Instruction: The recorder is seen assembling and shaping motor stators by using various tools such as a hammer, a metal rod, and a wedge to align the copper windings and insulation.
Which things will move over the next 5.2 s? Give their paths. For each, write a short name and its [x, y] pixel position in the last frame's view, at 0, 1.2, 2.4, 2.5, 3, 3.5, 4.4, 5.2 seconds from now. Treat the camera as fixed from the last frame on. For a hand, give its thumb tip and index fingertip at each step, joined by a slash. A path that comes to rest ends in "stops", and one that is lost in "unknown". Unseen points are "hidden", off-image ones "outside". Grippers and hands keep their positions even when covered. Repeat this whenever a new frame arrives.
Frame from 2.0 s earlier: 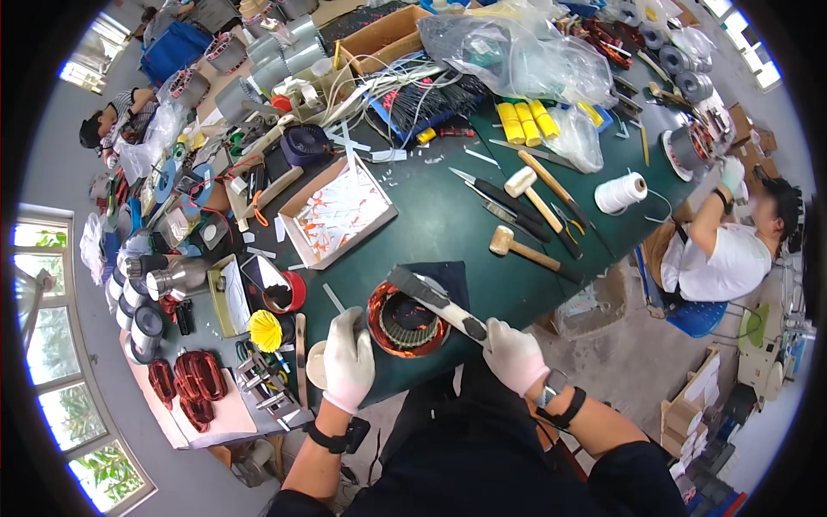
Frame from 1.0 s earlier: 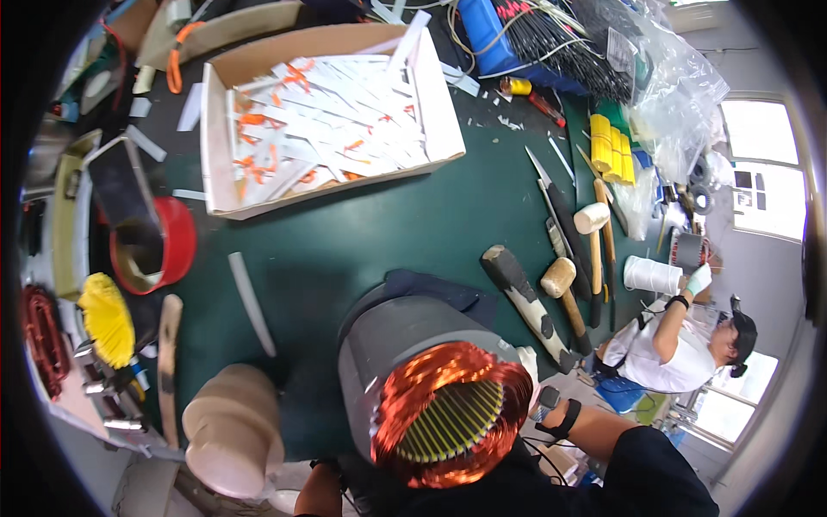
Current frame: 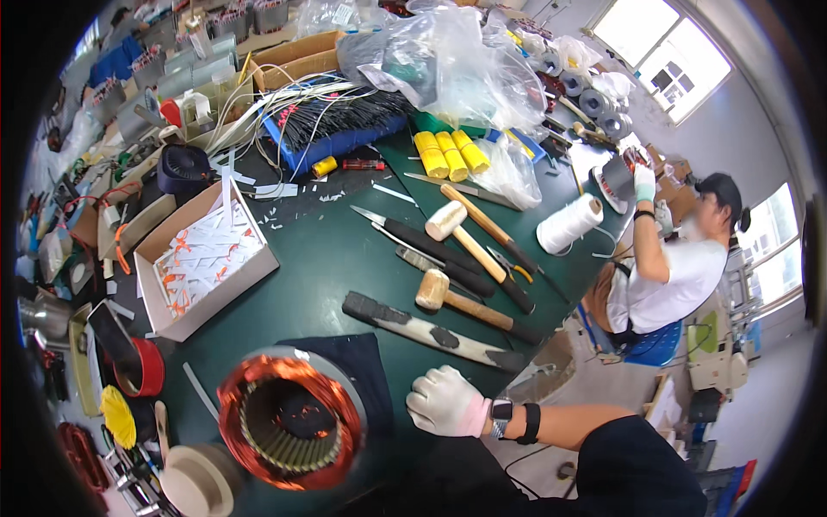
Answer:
yellow-handled pliers: [510, 265] [510, 265] [510, 265] [510, 265] [510, 265] [510, 265] hidden [493, 354]
left hand: [289, 487]/[292, 488] [335, 513]/[340, 510] outside outside outside outside outside [306, 438]/[281, 428]
right hand: [412, 410]/[423, 406] [493, 459]/[491, 453] [549, 471]/[541, 465] [554, 481]/[546, 475] [560, 491]/[548, 488] [467, 504]/[472, 498] [491, 260]/[496, 250] [491, 366]/[484, 357]

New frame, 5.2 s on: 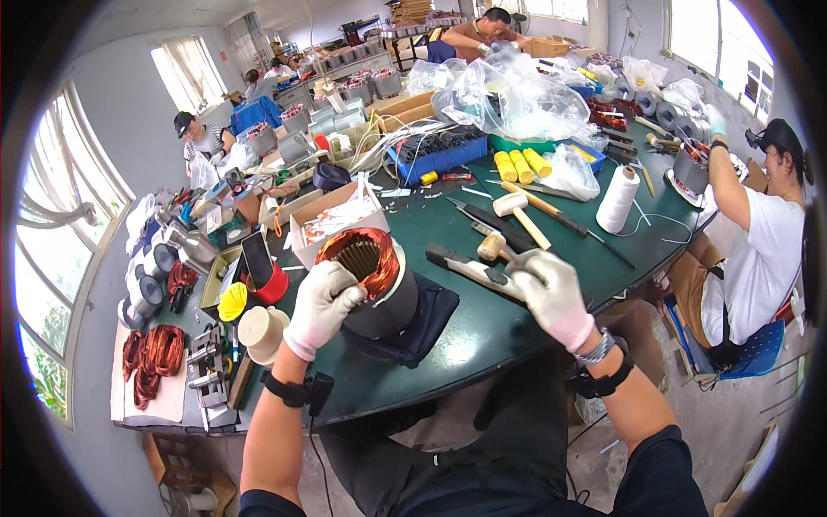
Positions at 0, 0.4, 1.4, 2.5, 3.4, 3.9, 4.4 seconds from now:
motor stator with copper windings: [368, 280] [369, 278] [371, 275] [369, 278] [373, 273] [375, 276] [382, 271]
yellow-handled pliers: [514, 258] [444, 289] [414, 297] hidden [402, 301] [401, 286] [413, 298]
left hand: [367, 294]/[355, 291] [377, 287]/[368, 283] [372, 276]/[368, 279] [376, 267]/[373, 270] [379, 269]/[375, 270] [375, 265]/[370, 271] [378, 277]/[376, 274]
right hand: [518, 276]/[518, 276] [449, 309]/[465, 304] [434, 307]/[442, 306] [403, 302]/[407, 299] [425, 315]/[430, 313] [417, 285]/[425, 283] [433, 310]/[438, 311]

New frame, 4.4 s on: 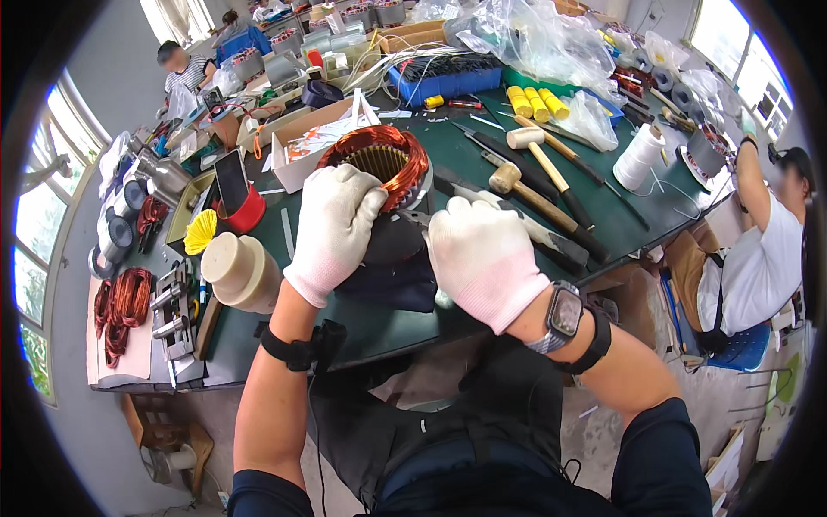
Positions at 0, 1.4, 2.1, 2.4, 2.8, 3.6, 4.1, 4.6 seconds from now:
motor stator with copper windings: [381, 187] [393, 200] [393, 203] [389, 199] [390, 202] [385, 207] [386, 214] [378, 213]
yellow-handled pliers: [421, 221] [440, 227] [433, 229] [426, 219] [444, 215] [429, 202] [492, 254] [442, 224]
left hand: [377, 194]/[374, 191] [390, 210]/[386, 210] [394, 198]/[388, 197] [406, 193]/[395, 197] [382, 200]/[376, 204] [386, 204]/[376, 210] [366, 253]/[364, 217] [378, 233]/[370, 226]
right hand: [443, 240]/[448, 241] [457, 249]/[470, 252] [445, 250]/[467, 250] [442, 241]/[449, 239] [444, 223]/[467, 207] [448, 204]/[451, 198] [490, 270]/[518, 268] [462, 244]/[471, 242]

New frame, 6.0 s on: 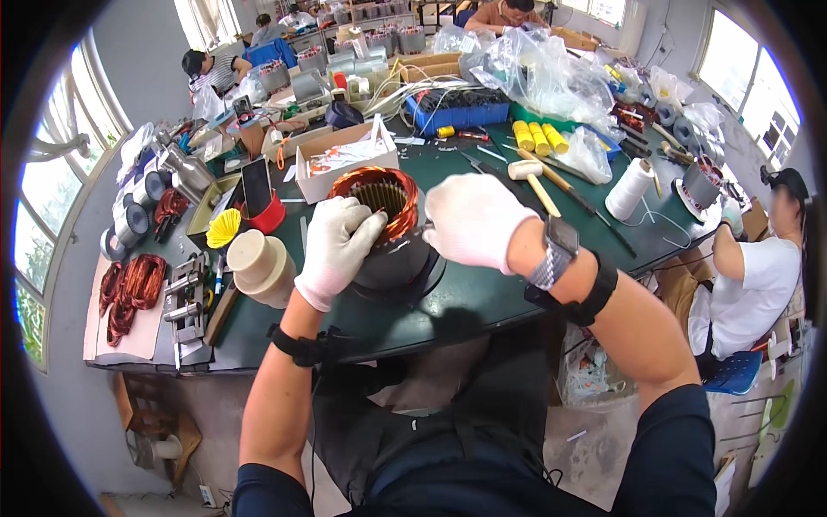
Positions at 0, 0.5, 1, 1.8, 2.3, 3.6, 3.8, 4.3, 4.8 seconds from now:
yellow-handled pliers: [423, 229] [424, 249] [414, 224] [430, 240] [437, 241] [482, 258] [472, 254] [464, 245] [495, 259]
left hand: [379, 218]/[364, 232] [362, 189]/[354, 218] [359, 183]/[363, 217] [399, 212]/[394, 225] [390, 206]/[387, 214] [358, 177]/[363, 206] [394, 205]/[384, 211] [374, 226]/[370, 219] [403, 269]/[399, 224]
right hand: [439, 226]/[449, 225] [427, 266]/[452, 267] [433, 228]/[442, 229] [445, 260]/[451, 261] [446, 259]/[463, 262] [481, 270]/[504, 273] [473, 267]/[493, 268] [464, 258]/[487, 261] [494, 278]/[505, 272]

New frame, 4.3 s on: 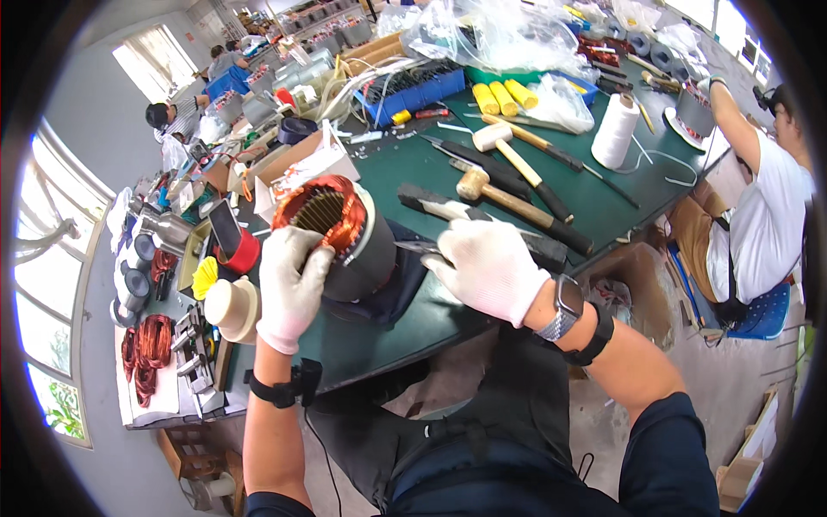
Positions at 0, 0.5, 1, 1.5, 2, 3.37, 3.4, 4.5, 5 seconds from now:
worn black and white flat paddle: [470, 215] [470, 215] [470, 215] [465, 215] [447, 167] [586, 187] [586, 187] [565, 176] [565, 176]
motor stator with copper windings: [335, 235] [327, 241] [335, 255] stops
yellow-handled pliers: [426, 248] [475, 247] stops
beige stepped cylindrical plug: [234, 309] [234, 309] [234, 309] [246, 311] [246, 310] [391, 164] [388, 144] stops
long thin metal rod: [602, 180] [602, 180] [602, 180] [602, 180] [602, 180] [602, 180] [602, 180] [602, 180] [432, 163]
left hand: [325, 253]/[319, 247] [362, 292]/[341, 249] [299, 375]/[290, 359] [262, 322]/[226, 280] [261, 312]/[226, 278] [389, 198]/[366, 111] [392, 157]/[366, 87] [210, 251]/[213, 239] [317, 256]/[323, 245]
right hand: [428, 263]/[456, 260] [480, 267]/[491, 259] [483, 264]/[492, 251] [489, 262]/[497, 241] [517, 215]/[517, 198] [615, 246]/[618, 211] [617, 245]/[621, 210] [667, 220]/[668, 203] [442, 227]/[434, 232]

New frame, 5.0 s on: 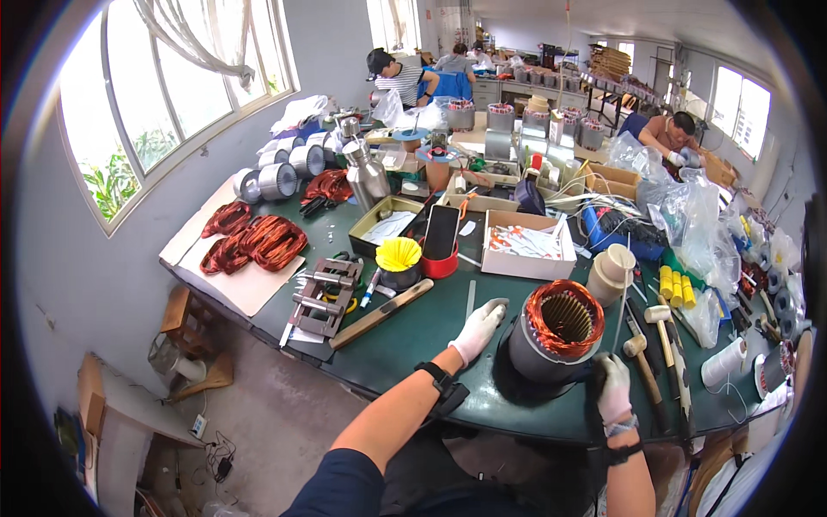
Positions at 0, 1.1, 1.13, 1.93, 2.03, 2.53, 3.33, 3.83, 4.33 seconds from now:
long thin metal rod: [622, 308] [640, 338] [639, 336] [633, 354] [607, 370] [583, 431] [605, 408] [654, 395] [636, 408]
small white insulation piece: hidden hidden hidden [445, 324] [528, 390] [592, 378] [613, 364] [589, 339] [589, 339]
left hand: [503, 310]/[507, 303] [403, 288]/[403, 286] [394, 289]/[395, 287] [424, 326]/[433, 315] [485, 373]/[499, 366] [548, 377]/[560, 376] [566, 387]/[583, 371] [568, 403]/[570, 381] [558, 399]/[562, 378]
right hand: [606, 359]/[594, 357] [620, 395]/[610, 388] [619, 395]/[609, 388] [634, 439]/[638, 429] [622, 448]/[627, 437] [625, 500]/[632, 474] [650, 463]/[648, 435] [689, 364]/[686, 387] [665, 382]/[659, 398]

